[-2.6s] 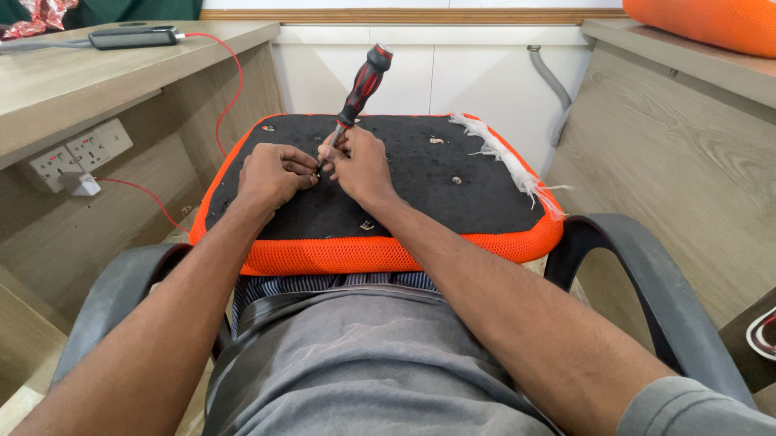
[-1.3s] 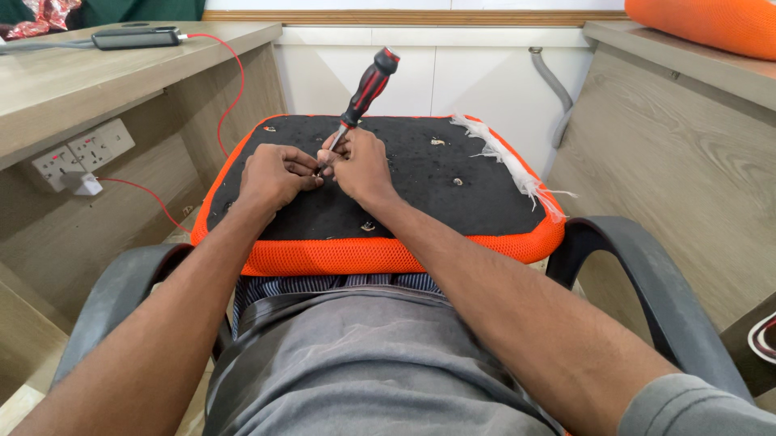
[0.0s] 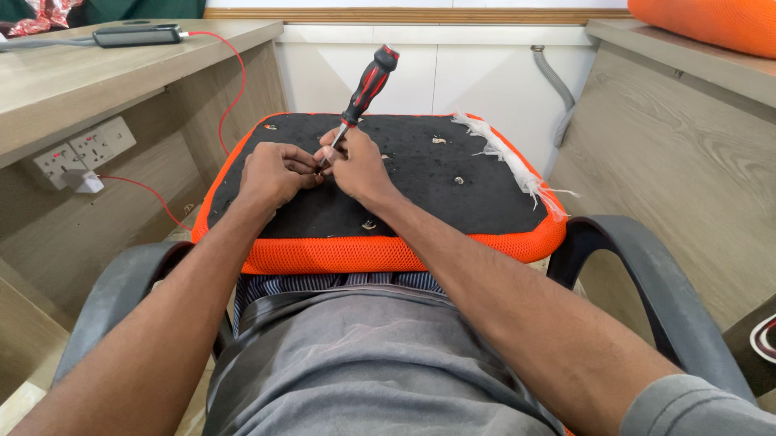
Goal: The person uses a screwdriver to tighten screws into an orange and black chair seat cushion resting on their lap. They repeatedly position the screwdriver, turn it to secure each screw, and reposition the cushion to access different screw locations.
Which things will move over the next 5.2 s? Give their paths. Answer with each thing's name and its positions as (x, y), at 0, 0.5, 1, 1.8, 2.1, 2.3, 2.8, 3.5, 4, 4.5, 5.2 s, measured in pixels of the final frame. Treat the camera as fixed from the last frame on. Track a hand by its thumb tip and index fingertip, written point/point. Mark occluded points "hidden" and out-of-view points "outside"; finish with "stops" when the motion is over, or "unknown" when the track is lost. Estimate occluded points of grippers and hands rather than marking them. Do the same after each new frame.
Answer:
red and black screwdriver: (358, 107) (346, 103) (338, 101) (345, 102) (338, 99) (339, 99) (334, 99) (342, 102) (335, 99) (331, 98) (322, 94)
right hand: (326, 147)/(325, 142) (320, 149)/(327, 147) (320, 147)/(323, 147) (319, 146)/(324, 144) (309, 146)/(325, 145) stops

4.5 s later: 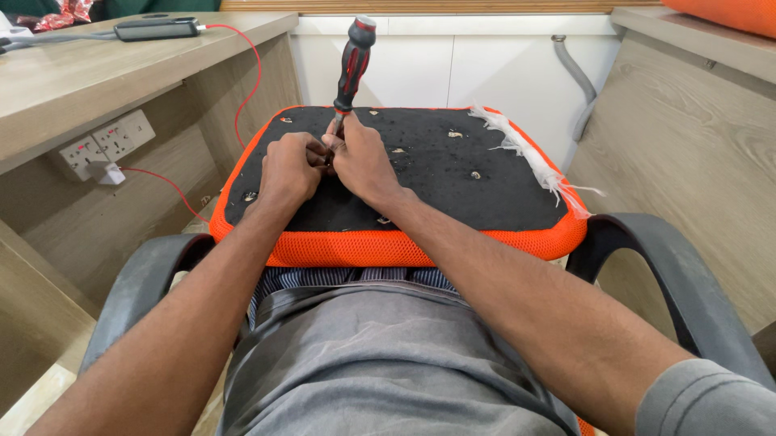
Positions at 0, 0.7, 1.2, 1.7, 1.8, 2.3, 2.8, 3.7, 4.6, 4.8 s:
red and black screwdriver: (346, 92) (336, 88) (328, 88) (329, 87) (336, 90) (345, 91) (335, 90) (343, 91) (346, 95) (352, 96)

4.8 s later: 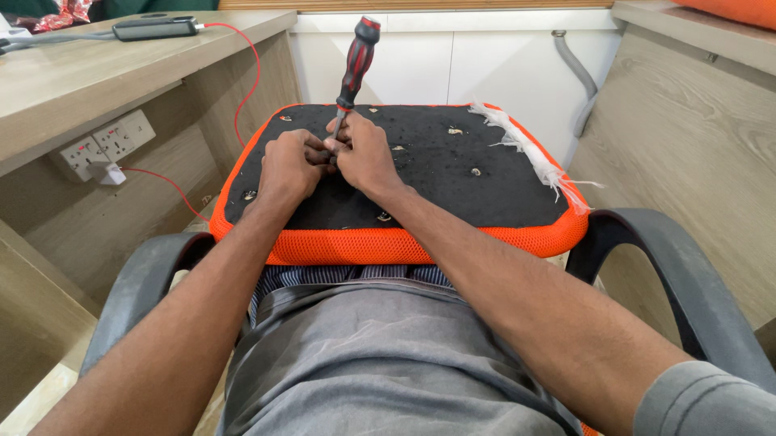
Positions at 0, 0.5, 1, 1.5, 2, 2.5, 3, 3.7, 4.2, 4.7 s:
red and black screwdriver: (349, 91) (339, 91) (340, 93) (335, 93) (341, 94) (330, 95) (344, 95) (338, 95) (327, 95) (342, 96)
right hand: (327, 139)/(333, 130) (324, 140)/(330, 137) (325, 143)/(339, 144) (328, 144)/(337, 142) (326, 141)/(338, 146) (324, 142)/(336, 150) (327, 138)/(332, 139) (328, 137)/(332, 137) (328, 134)/(324, 130) (327, 138)/(342, 137)

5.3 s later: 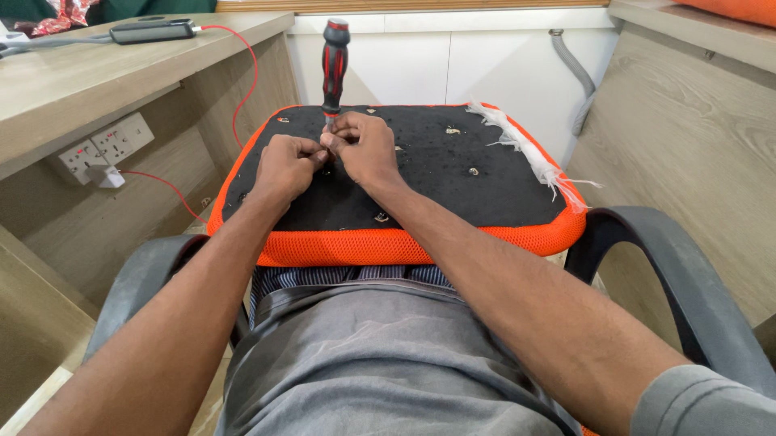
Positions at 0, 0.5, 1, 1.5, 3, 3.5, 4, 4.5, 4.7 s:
red and black screwdriver: (332, 93) (395, 103) (421, 117) (491, 148) (554, 149) (542, 151) (542, 146) (495, 165) (510, 142)
orange and black seat cushion: (394, 178) (394, 178) (394, 178) (394, 178) (384, 178) (371, 173) (381, 172) (355, 164) (355, 168)
left hand: (325, 155)/(324, 153) (315, 147)/(315, 148) (320, 153)/(320, 151) (337, 155)/(319, 177) (265, 171)/(229, 185) (247, 160)/(221, 172) (300, 242)/(313, 182) (220, 188)/(220, 155) (258, 190)/(269, 181)
right hand: (326, 139)/(329, 133) (367, 125)/(370, 133) (387, 137)/(388, 140) (452, 162)/(453, 158) (534, 164)/(555, 177) (524, 168)/(554, 192) (514, 158)/(532, 172) (477, 180)/(509, 211) (492, 154)/(523, 184)

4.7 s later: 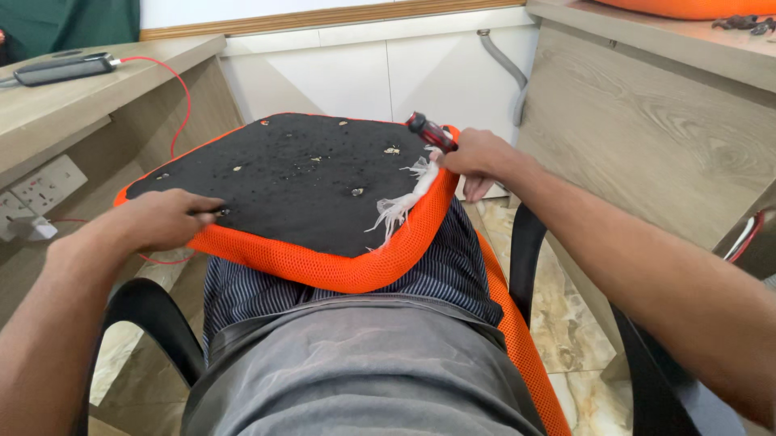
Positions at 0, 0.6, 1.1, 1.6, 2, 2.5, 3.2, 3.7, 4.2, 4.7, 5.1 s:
red and black screwdriver: (451, 148) (476, 138) (468, 140) (352, 109) (325, 127) (317, 126) (304, 126) (307, 127) (308, 130) (292, 131) (303, 130)
orange and black seat cushion: (303, 187) (301, 186) (294, 192) (283, 195) stops
left hand: (205, 219)/(216, 208) (262, 264)/(284, 210) (232, 246)/(243, 215) (320, 202)/(325, 181) (314, 202)/(322, 185) (317, 196)/(317, 185) (314, 187)/(318, 185) (315, 193)/(314, 180) (317, 193)/(315, 185) stops
right hand: (436, 160)/(468, 186) (453, 149)/(462, 156) (450, 148)/(474, 162) (324, 104)/(338, 141) (297, 124)/(313, 157) (289, 130)/(306, 161) (276, 97)/(300, 117) (263, 100)/(285, 124) (271, 61)/(281, 82) (250, 76)/(265, 103) (273, 67)/(279, 95)

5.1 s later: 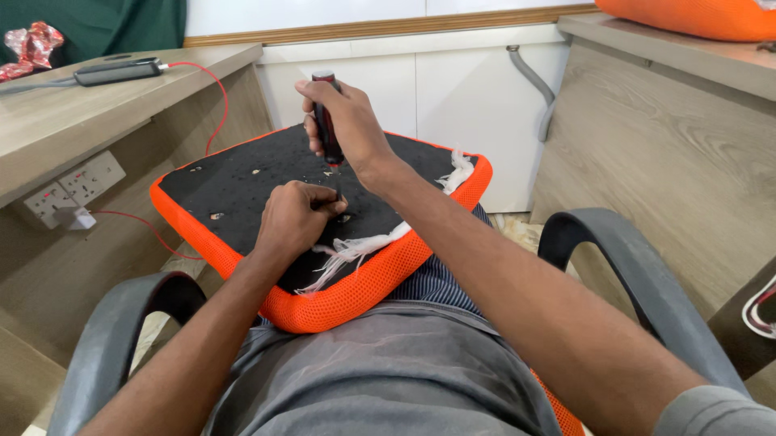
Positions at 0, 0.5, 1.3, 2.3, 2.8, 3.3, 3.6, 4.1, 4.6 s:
red and black screwdriver: (331, 145) (363, 155) (374, 158) (365, 151) (348, 149) (332, 151) (340, 151) stops
left hand: (339, 208)/(339, 199) (354, 218)/(346, 196) (349, 221)/(346, 209) (348, 219)/(345, 204) (341, 212)/(339, 199) stops
right hand: (307, 86)/(311, 112) (360, 134)/(362, 105) (362, 133)/(389, 117) (360, 133)/(378, 116) (332, 124)/(345, 105) (313, 128)/(317, 103) (324, 125)/(332, 103) (325, 123)/(326, 103) (308, 69)/(324, 105)

